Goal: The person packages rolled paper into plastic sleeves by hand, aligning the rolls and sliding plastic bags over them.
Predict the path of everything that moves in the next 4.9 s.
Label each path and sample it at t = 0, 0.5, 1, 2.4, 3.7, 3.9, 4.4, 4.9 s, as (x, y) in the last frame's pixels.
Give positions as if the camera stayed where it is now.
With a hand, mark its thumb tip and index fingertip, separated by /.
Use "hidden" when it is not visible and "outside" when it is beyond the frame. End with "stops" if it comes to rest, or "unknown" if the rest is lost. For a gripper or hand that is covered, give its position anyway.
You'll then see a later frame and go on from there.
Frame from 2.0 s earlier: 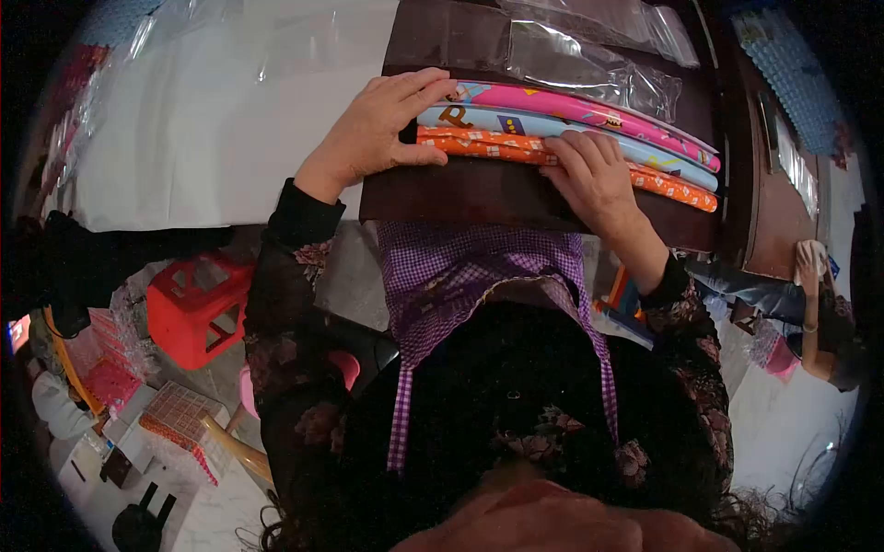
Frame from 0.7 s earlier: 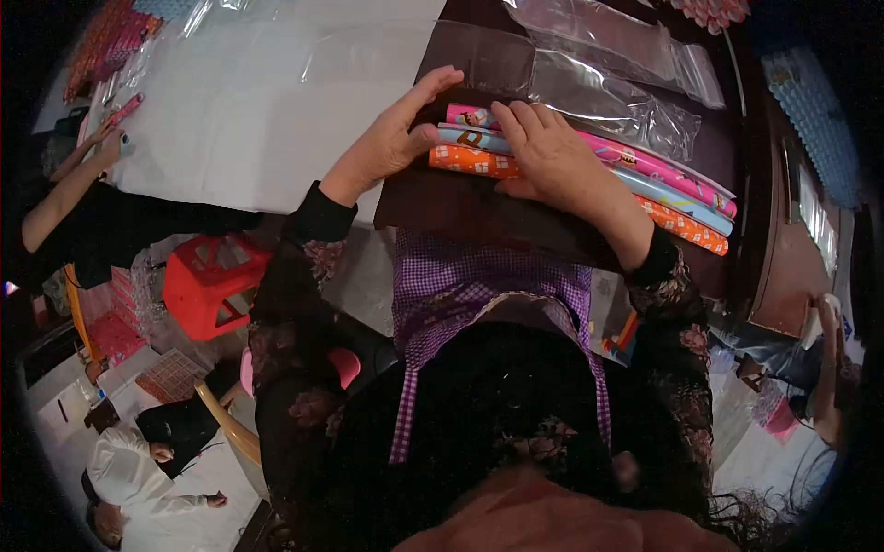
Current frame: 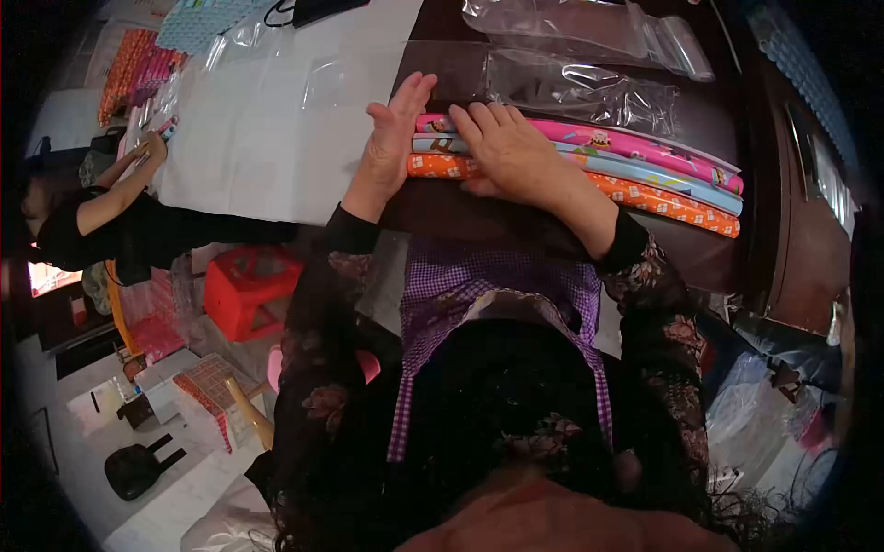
bundle of pink, blue and orange paper rolls: (587, 163) (595, 164) (599, 162) (594, 164) (596, 146) (601, 141) (632, 154) (635, 164)
clear plastic sleeve: (467, 76) (467, 76) (437, 78) (311, 99) (302, 106) (295, 96) (283, 123) (299, 120)
left hand: (364, 103)/(418, 73) (439, 84)/(433, 57) (402, 78)/(403, 67) (447, 136)/(436, 115) (413, 94)/(409, 88) (416, 101)/(416, 85) (433, 103)/(432, 100) (424, 86)/(420, 88)
right hand: (469, 178)/(458, 111) (471, 177)/(462, 117) (472, 177)/(460, 124) (472, 173)/(459, 113) (491, 135)/(491, 97) (489, 130)/(499, 97) (497, 127)/(504, 106) (491, 136)/(496, 121)

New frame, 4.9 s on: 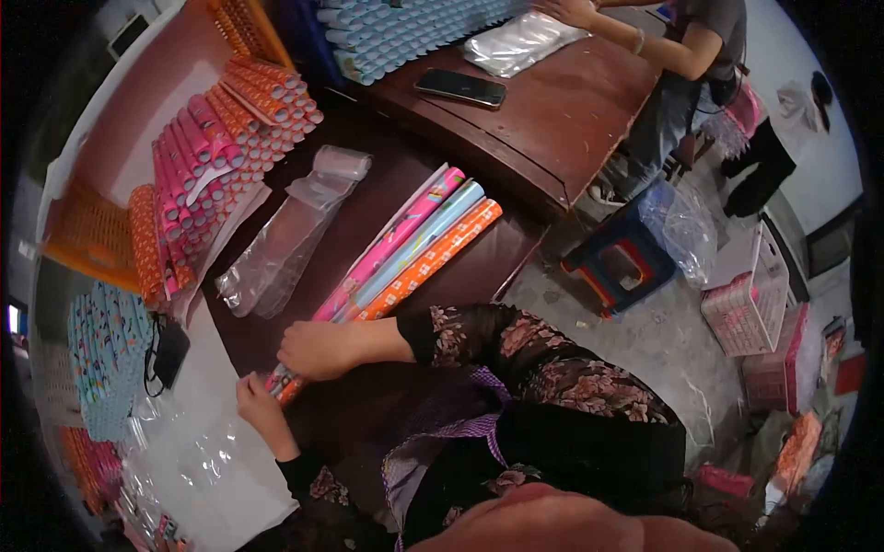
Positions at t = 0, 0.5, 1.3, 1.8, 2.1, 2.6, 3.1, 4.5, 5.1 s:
bundle of pink, blue and orange paper rolls: (387, 273) (383, 267) (354, 301) (357, 297) (354, 298) (348, 303) (331, 310) (342, 308) (326, 337)
clear plastic sleeve: (214, 450) (221, 433) (210, 445) (203, 436) (204, 434) (212, 432) (203, 429) (227, 463) (222, 468)
left hand: (250, 374)/(252, 376) (260, 374)/(255, 374) (259, 376)/(255, 372) (263, 374)/(260, 372) (273, 369)/(269, 363) (289, 401)/(277, 407) (266, 399)/(272, 398) (311, 388)/(277, 366) (313, 404)/(268, 370)
right hand: (303, 367)/(297, 356) (299, 367)/(290, 353) (296, 363)/(285, 351) (297, 363)/(279, 346) (297, 366)/(264, 352) (296, 367)/(264, 353) (286, 372)/(249, 358) (315, 376)/(274, 351) (384, 316)/(328, 299)

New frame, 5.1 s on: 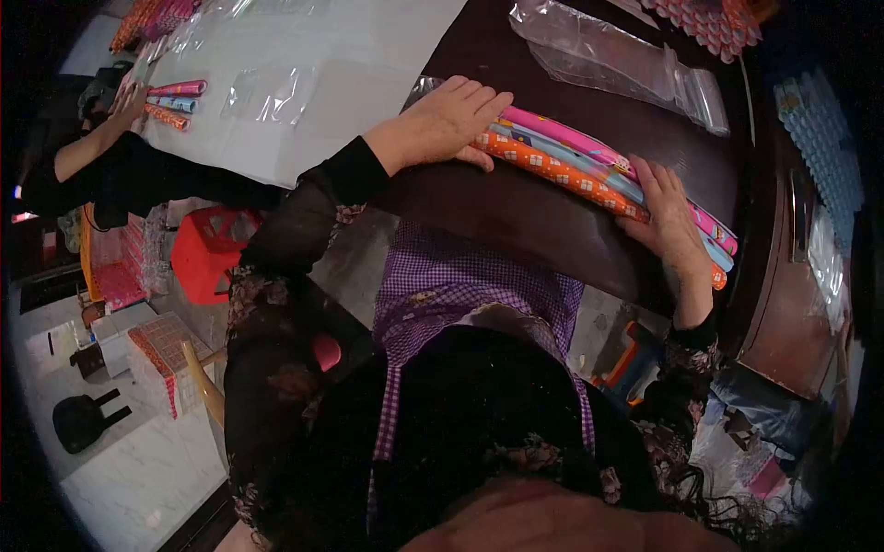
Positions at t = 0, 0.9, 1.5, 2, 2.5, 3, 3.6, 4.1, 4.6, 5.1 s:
bundle of pink, blue and orange paper rolls: (591, 163) (585, 165) (587, 172) (577, 158) (560, 140) (600, 179) (575, 144) (573, 147) (558, 139) (541, 124)
clear plastic sleeve: (315, 94) (307, 105) (345, 109) (374, 100) (356, 99) (400, 105) (414, 90) (449, 98) (436, 91) (451, 85)
left hand: (487, 168)/(508, 97) (536, 208)/(577, 113) (503, 184)/(506, 112) (514, 178)/(523, 109) (527, 173)/(534, 108) (519, 185)/(536, 106) (542, 176)/(554, 102) (544, 172)/(563, 102) (506, 162)/(515, 81) (526, 161)/(532, 84)
right hand: (631, 221)/(634, 155) (618, 209)/(622, 148) (634, 228)/(642, 170) (608, 201)/(611, 140) (576, 175)/(575, 110) (636, 234)/(646, 169) (596, 185)/(603, 120) (619, 200)/(635, 135) (672, 248)/(695, 191) (657, 231)/(675, 173)

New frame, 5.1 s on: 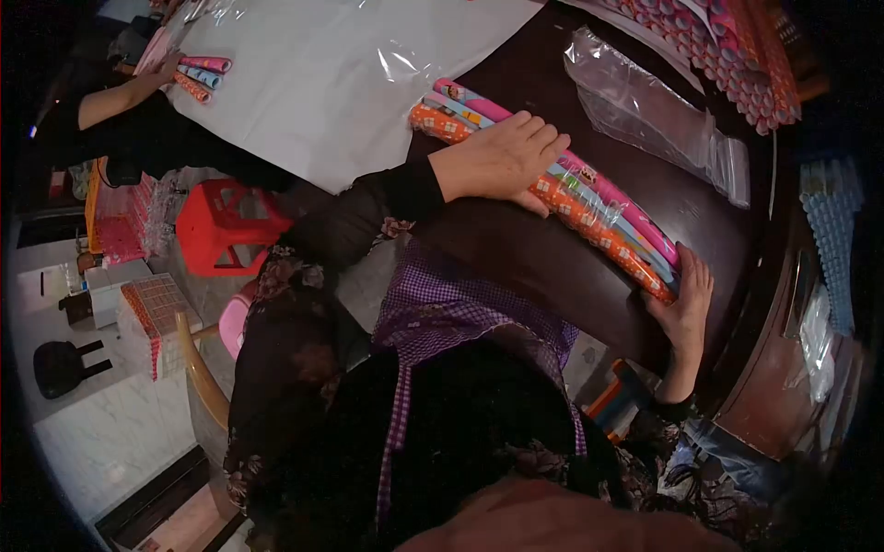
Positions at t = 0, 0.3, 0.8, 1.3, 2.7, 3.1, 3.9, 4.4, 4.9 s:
bundle of pink, blue and orange paper rolls: (564, 177) (578, 203) (595, 239) (582, 224) (548, 162) (544, 155) (573, 180) (574, 178) (586, 189)
clear plastic sleeve: (483, 124) (508, 150) (522, 169) (557, 197) (536, 153) (544, 156) (575, 182) (582, 186) (599, 201)
left hand: (542, 212)/(563, 138) (565, 240)/(587, 164) (583, 308)/(634, 231) (608, 326)/(650, 270) (575, 241)/(607, 169) (573, 234)/(608, 165) (575, 229)/(615, 163) (570, 231)/(617, 162) (564, 229)/(612, 159)
right hand: (654, 295)/(682, 244) (666, 325)/(698, 278) (660, 377)/(711, 335) (645, 349)/(689, 309) (636, 279)/(667, 230) (630, 266)/(660, 216) (655, 230)/(642, 235) (662, 254)/(658, 268) (704, 307)/(700, 319)

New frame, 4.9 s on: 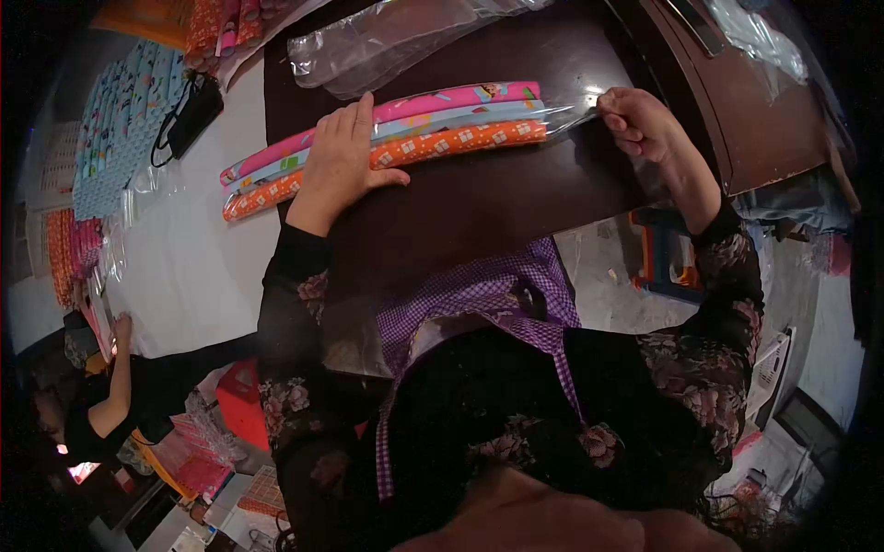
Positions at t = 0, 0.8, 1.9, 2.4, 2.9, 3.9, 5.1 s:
bundle of pink, blue and orange paper rolls: (380, 135) (384, 135) (346, 148) (339, 152) (341, 151) (341, 152) (357, 158)
clear plastic sleeve: (398, 131) (401, 130) (368, 139) (366, 138) (364, 140) (366, 140) (375, 151)
left hand: (405, 178)/(368, 94) (405, 181)/(375, 93) (402, 188)/(363, 102) (400, 189)/(359, 104) (401, 186)/(361, 108) (400, 189)/(361, 111) (398, 188)/(372, 106)
right hand: (599, 96)/(609, 110) (586, 135)/(577, 139) (564, 122)/(556, 120) (555, 117)/(558, 123) (547, 105)/(568, 120) (559, 107)/(565, 117) (531, 94)/(556, 103)

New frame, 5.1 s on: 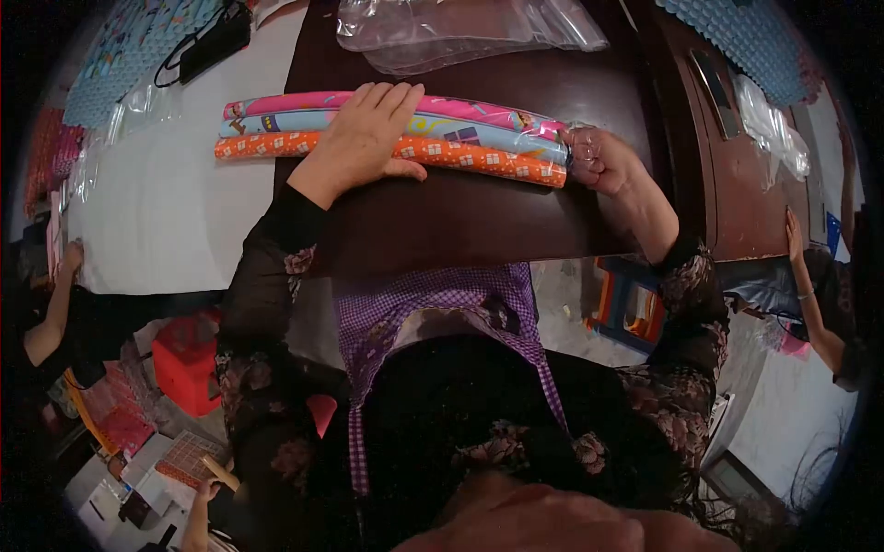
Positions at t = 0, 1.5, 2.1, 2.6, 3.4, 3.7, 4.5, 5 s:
bundle of pink, blue and orange paper rolls: (389, 130) (372, 124) (372, 128) (390, 131) (384, 128) (386, 123) (390, 132) (381, 139)
left hand: (416, 171)/(422, 86) (419, 172)/(410, 91) (421, 176)/(410, 95) (421, 171)/(419, 92) (420, 172)/(410, 91) (290, 107)/(258, 74) (242, 114)/(229, 128) (410, 147)/(391, 89)
right hand: (560, 124)/(580, 139) (568, 169)/(573, 181) (560, 168)/(563, 172) (564, 168)/(557, 173) (563, 164)/(553, 110) (570, 162)/(560, 142) (565, 156)/(562, 149) (561, 162)/(556, 149)

